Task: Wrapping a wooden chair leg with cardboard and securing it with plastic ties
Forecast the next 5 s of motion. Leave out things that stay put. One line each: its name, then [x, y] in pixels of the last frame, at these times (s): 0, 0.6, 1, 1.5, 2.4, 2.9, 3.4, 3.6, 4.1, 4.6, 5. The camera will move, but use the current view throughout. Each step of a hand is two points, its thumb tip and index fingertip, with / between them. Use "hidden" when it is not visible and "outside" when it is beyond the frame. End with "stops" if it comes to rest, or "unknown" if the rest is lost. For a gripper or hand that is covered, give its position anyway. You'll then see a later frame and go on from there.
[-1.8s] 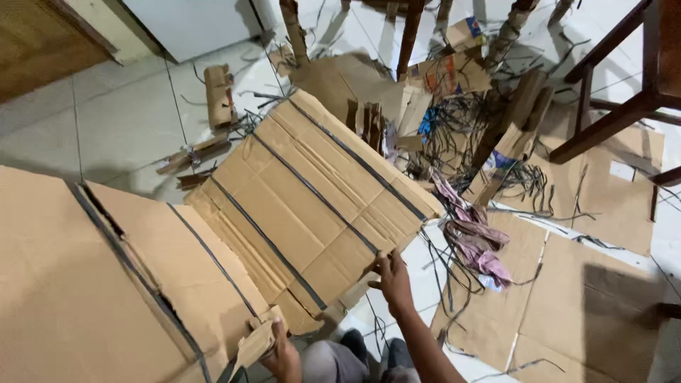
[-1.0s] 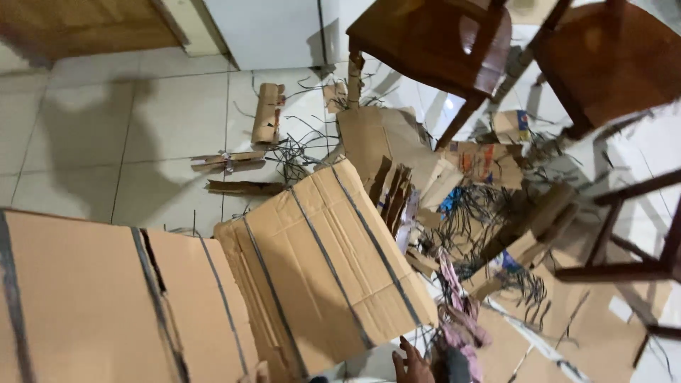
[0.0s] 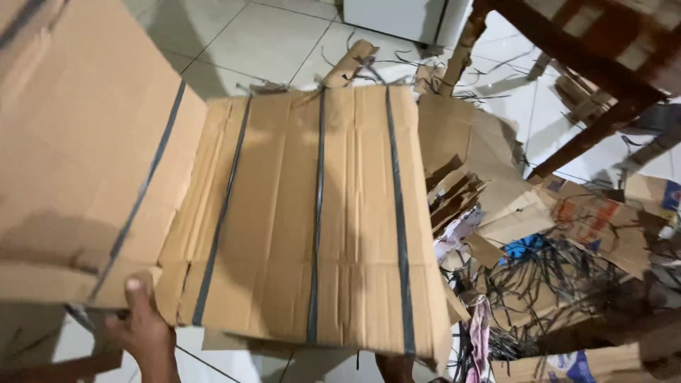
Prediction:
cardboard-wrapped wooden chair: [239, 213] [234, 254] [244, 231] [250, 223] [251, 214] [260, 224] [266, 233] stops
creased brown cardboard piece: hidden hidden hidden hidden hidden [410, 258] [410, 258] [410, 258] [410, 258] [415, 256] [431, 279]
left hand: [133, 280]/[140, 280] [198, 309]/[168, 311] [248, 305]/[187, 287] [242, 298]/[230, 284] [282, 300]/[262, 297] [306, 301]/[279, 292] [329, 344]/[320, 330] [361, 357]/[350, 346] [388, 361]/[381, 355] [369, 345]/[368, 338] [384, 337]/[382, 323]
right hand: [412, 374]/[397, 356] [381, 240]/[408, 214] [383, 217]/[403, 204] [381, 235]/[403, 229] [376, 230]/[385, 219] [404, 284]/[409, 284] [393, 280]/[396, 273] [385, 288]/[390, 279] [450, 301]/[452, 292] [413, 272]/[409, 265] [446, 319]/[442, 303]

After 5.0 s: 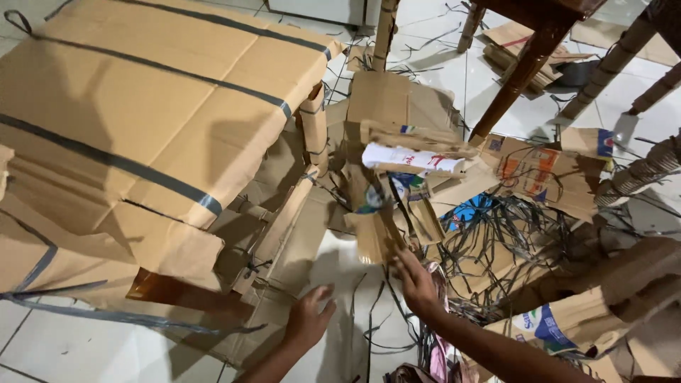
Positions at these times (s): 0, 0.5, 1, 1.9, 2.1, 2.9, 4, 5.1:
creased brown cardboard piece: [375, 221] [371, 302] [349, 325] [324, 341] [277, 358] [205, 304] [194, 300] [199, 291]
left hand: [335, 302]/[331, 289] [352, 315]/[361, 287] [352, 318]/[356, 313] [285, 323]/[295, 323] [227, 357]/[232, 339] [148, 285]/[159, 279] [219, 279]/[217, 269] [230, 277]/[212, 260]
right hand: [398, 265]/[393, 250] [428, 324]/[415, 326] [387, 325]/[386, 267] [341, 329]/[336, 311] [298, 347]/[300, 350] [228, 285]/[242, 260] [234, 296]/[231, 277] [226, 328]/[237, 282]

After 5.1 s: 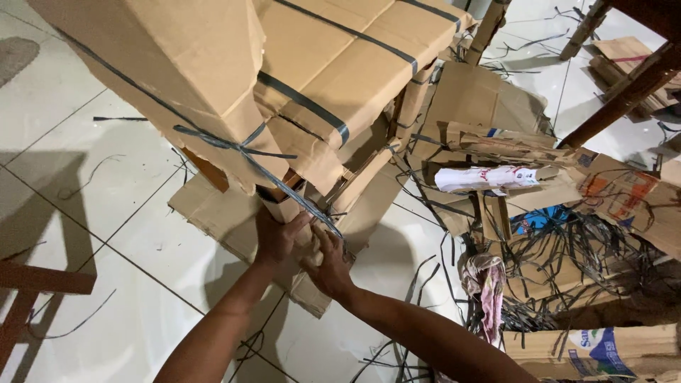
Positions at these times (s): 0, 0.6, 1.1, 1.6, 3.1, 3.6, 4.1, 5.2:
creased brown cardboard piece: [289, 218] [301, 230] [305, 238] [302, 237] [300, 224] stops
black plastic tie: hidden hidden hidden [399, 325] [362, 317] [363, 276] [341, 277] [330, 222]
left hand: [312, 216]/[299, 197] [323, 219]/[306, 204] [321, 227]/[305, 205] [322, 223]/[309, 208] [324, 220]/[315, 205] [325, 224]/[316, 212] [321, 223]/[288, 197] [327, 232]/[308, 200]
right hand: [298, 258]/[313, 224] [354, 288]/[350, 288] [434, 275]/[440, 270] [396, 298]/[397, 298] [373, 292]/[387, 307] [401, 270]/[399, 265] [362, 289]/[353, 281] [345, 198]/[343, 197]

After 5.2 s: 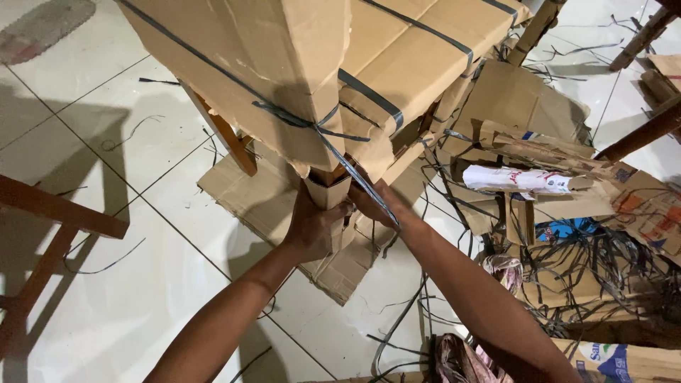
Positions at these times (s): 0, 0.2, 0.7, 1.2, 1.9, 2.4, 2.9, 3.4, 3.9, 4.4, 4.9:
black plastic tie: [356, 204] [357, 204] [299, 187] [298, 191] [295, 191] [278, 190] [344, 216] stops
left hand: [357, 210]/[341, 177] [357, 212]/[342, 174] [358, 215]/[345, 180] [361, 208]/[347, 185] [348, 200]/[321, 182] [324, 187]/[321, 205] [345, 217]/[326, 188] [329, 221]/[327, 208] [337, 216]/[336, 216] [338, 216]/[341, 213] [344, 216]/[341, 214]
right hand: [374, 182]/[373, 181] [376, 180]/[375, 182] [360, 174]/[362, 187] [352, 202]/[355, 205] [315, 227]/[311, 226] [287, 212]/[279, 206] [352, 221]/[356, 226] [355, 215]/[354, 219] [362, 214]/[359, 213] [350, 234]/[347, 232] [351, 218]/[347, 219]

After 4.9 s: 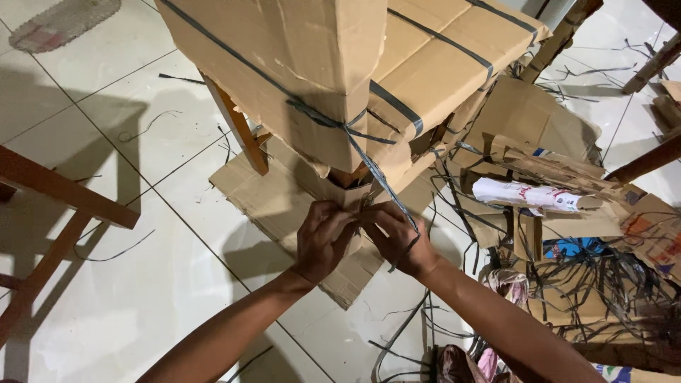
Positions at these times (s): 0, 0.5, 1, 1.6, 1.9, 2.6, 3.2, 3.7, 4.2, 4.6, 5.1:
left hand: [355, 218]/[352, 215] [358, 220]/[357, 218] [358, 221]/[356, 218] [345, 219]/[346, 217] [358, 230]/[346, 219] [323, 208]/[327, 214] [327, 198]/[330, 209] [323, 195]/[325, 206] [335, 217]/[335, 227] stops
right hand: [363, 219]/[358, 221] [364, 227]/[361, 230] [364, 224]/[359, 222] [351, 220]/[350, 221] [353, 216]/[354, 218] [368, 208]/[366, 208] [366, 218]/[358, 221] [380, 225]/[371, 228] [380, 218]/[374, 222] [379, 224]/[368, 225] [354, 219]/[349, 223]

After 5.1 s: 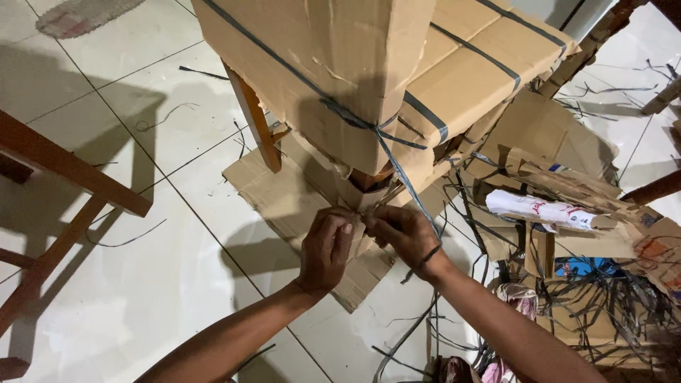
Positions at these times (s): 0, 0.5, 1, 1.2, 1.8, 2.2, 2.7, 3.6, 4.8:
left hand: [348, 221]/[350, 231] [350, 222]/[354, 221] [351, 214]/[353, 210] [349, 213]/[354, 210] [348, 213]/[349, 212] [350, 213]/[345, 213] [350, 218]/[351, 215] [344, 204]/[344, 202] outside/[251, 376]
right hand: [367, 222]/[362, 225] [358, 218]/[354, 218] [358, 216]/[362, 215] [362, 216]/[366, 218] [355, 222]/[359, 221] [357, 223]/[355, 220] [358, 221]/[355, 220] [374, 235]/[370, 233] outside

